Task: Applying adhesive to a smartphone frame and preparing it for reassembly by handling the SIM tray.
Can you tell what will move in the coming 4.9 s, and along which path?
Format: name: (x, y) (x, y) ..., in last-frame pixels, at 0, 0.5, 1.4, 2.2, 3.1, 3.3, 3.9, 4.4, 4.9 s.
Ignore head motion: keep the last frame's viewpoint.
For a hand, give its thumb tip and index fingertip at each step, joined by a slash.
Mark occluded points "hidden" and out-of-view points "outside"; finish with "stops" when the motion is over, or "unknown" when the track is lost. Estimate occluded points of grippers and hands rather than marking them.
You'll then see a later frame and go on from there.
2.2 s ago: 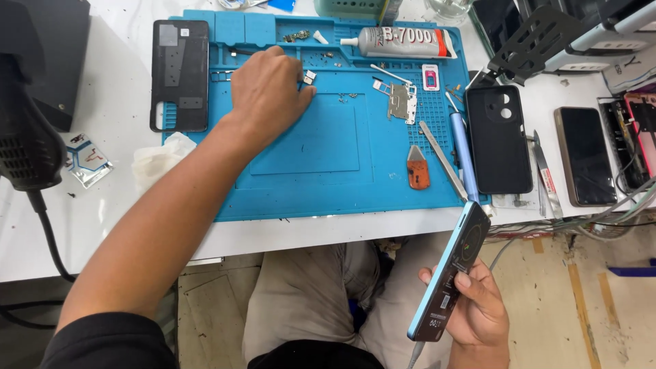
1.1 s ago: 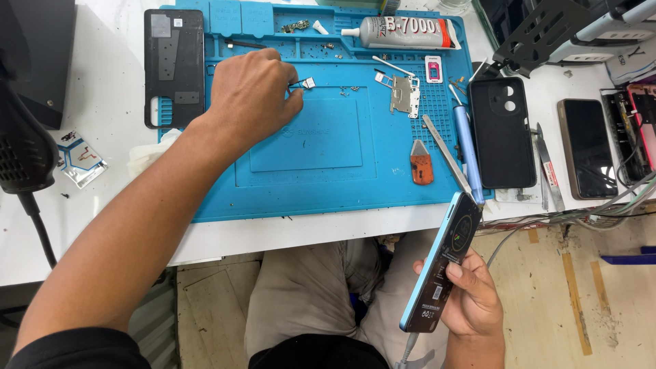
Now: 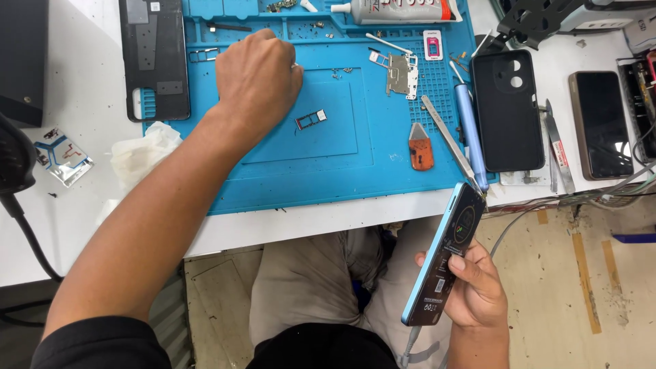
white nano SIM card: (295, 66) (305, 103) hidden hidden hidden hidden hidden hidden hidden
left hand: (297, 67)/(282, 74) (305, 102)/(300, 101) (315, 116)/(306, 116) (316, 113)/(311, 114) (304, 109)/(302, 123) (314, 114)/(304, 123) (300, 114)/(305, 123) (296, 106)/(302, 121) (302, 112)/(300, 120)

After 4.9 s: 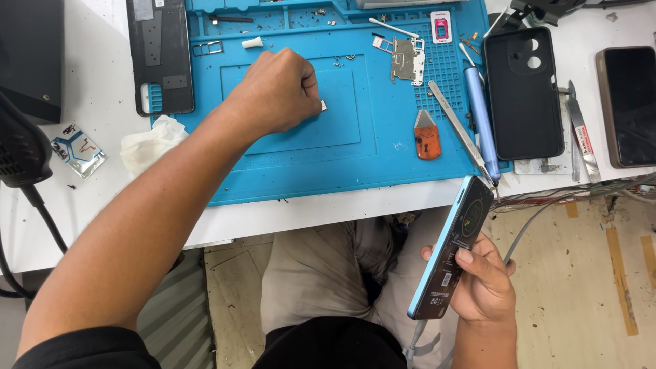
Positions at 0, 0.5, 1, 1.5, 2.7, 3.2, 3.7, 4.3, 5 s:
blue-edged smartphone: (451, 248) (453, 246) (450, 237) (447, 235) (449, 238) (448, 232) (451, 236) stops
black SIM tray with white card: (323, 106) (323, 106) (306, 105) (309, 103) (311, 100) stops
left hand: (305, 101)/(302, 110) (287, 90)/(298, 102) (312, 108)/(306, 106) (311, 109)/(308, 108) (313, 103)/(303, 107) (312, 108)/(301, 102) (314, 105)/(302, 105) stops
right hand: (461, 252)/(455, 234) (463, 249)/(457, 226) (458, 240)/(449, 223) (457, 234)/(447, 213) (458, 237)/(449, 221) (457, 231)/(446, 212) (458, 235)/(447, 215) stops

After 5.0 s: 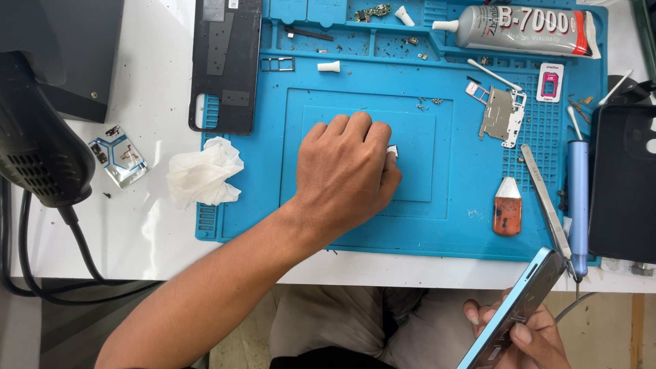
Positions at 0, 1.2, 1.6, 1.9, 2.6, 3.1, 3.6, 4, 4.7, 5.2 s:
blue-edged smartphone: (508, 324) (505, 326) (502, 326) (502, 326) (502, 327) (502, 325) (502, 325) (503, 327) (502, 325) (495, 326)
black SIM tray with white card: (392, 152) (393, 154) (392, 153) (388, 154) (385, 153) (386, 154) (386, 156) (384, 156) (388, 154) (362, 138)
left hand: (385, 150)/(372, 157) (370, 155)/(388, 149) (367, 154)/(386, 151) (371, 156)/(381, 149) (376, 156)/(379, 145) (380, 155)/(371, 154) (380, 157)/(373, 152) (377, 158)/(377, 150) (378, 154)/(371, 151) (355, 142)/(351, 131)
right hand: (517, 325)/(504, 295) (519, 329)/(507, 297) (516, 327)/(503, 303) (517, 328)/(504, 305) (516, 325)/(504, 301) (515, 325)/(505, 299) (516, 327)/(503, 301) (516, 327)/(506, 305) (517, 327)/(507, 304) (506, 333)/(501, 307)

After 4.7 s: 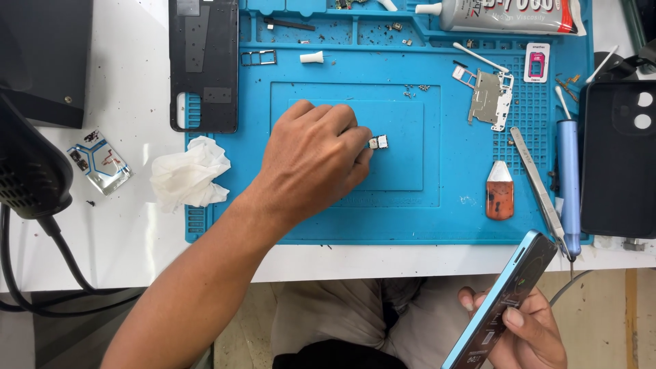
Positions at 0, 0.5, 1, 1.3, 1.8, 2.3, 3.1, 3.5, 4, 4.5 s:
blue-edged smartphone: (499, 307) (493, 309) (492, 309) (492, 309) (490, 308) (495, 302) (493, 305) (492, 304) (486, 313) (486, 318)
black SIM tray with white card: (376, 142) (347, 128) (352, 126) stops
white nano SIM card: (373, 142) (371, 144) (371, 144) (371, 145) (398, 153) (382, 137) (358, 117) (379, 137) (373, 129) (367, 119)
left hand: (367, 143)/(359, 141) (343, 133)/(338, 122) (362, 144)/(358, 133) (370, 146)/(359, 147) (392, 150)/(388, 154) (370, 123)/(383, 144) (358, 112)/(356, 130) (371, 137)/(372, 129) (352, 122)/(354, 156) (362, 120)/(366, 113)
right hand: (514, 309)/(503, 286) (504, 315)/(498, 290) (504, 314)/(498, 288) (503, 315)/(494, 289) (503, 314)/(496, 291) (503, 306)/(496, 285) (505, 308)/(491, 280) (501, 312)/(494, 285) (499, 317)/(488, 289) (499, 322)/(489, 293)

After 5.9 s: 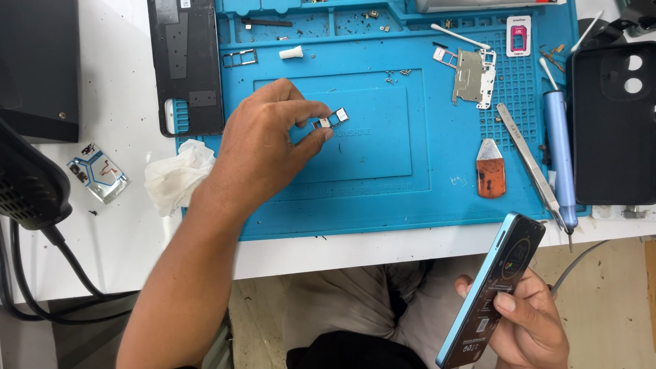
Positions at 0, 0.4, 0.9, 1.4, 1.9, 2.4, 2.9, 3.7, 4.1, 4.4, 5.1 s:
black SIM tray with white card: (332, 120) (332, 120) (332, 120) (339, 116) (336, 118) (338, 118) (338, 118) (337, 122) (351, 134) stops
white nano SIM card: (325, 122) (332, 118) (336, 116) (338, 118) (338, 118) (341, 118) (339, 118) (339, 121) (337, 120) (339, 121) (351, 128)
left hand: (328, 131)/(330, 109) (338, 127)/(335, 109) (333, 126)/(335, 103) (326, 121)/(344, 109) (333, 122)/(334, 101) (341, 115)/(336, 112) (335, 118)/(327, 101) (335, 129)/(325, 117) (345, 143)/(339, 125) (338, 120)/(332, 111) (342, 129)/(347, 136)

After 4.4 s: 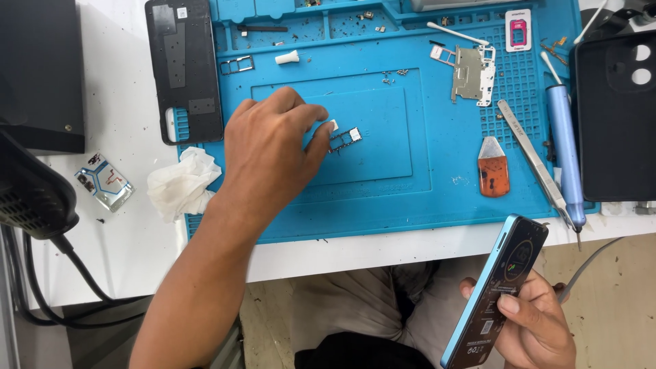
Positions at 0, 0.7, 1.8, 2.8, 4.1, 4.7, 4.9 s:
white nano SIM card: (333, 125) (345, 132) (345, 135) (359, 141) (360, 140) (356, 138) (348, 133)
left hand: (331, 124)/(325, 116) (335, 133)/(341, 140) (336, 134)/(341, 143) (358, 150)/(359, 130) (354, 152)/(367, 129) (351, 149)/(360, 130) (347, 146)/(353, 124)

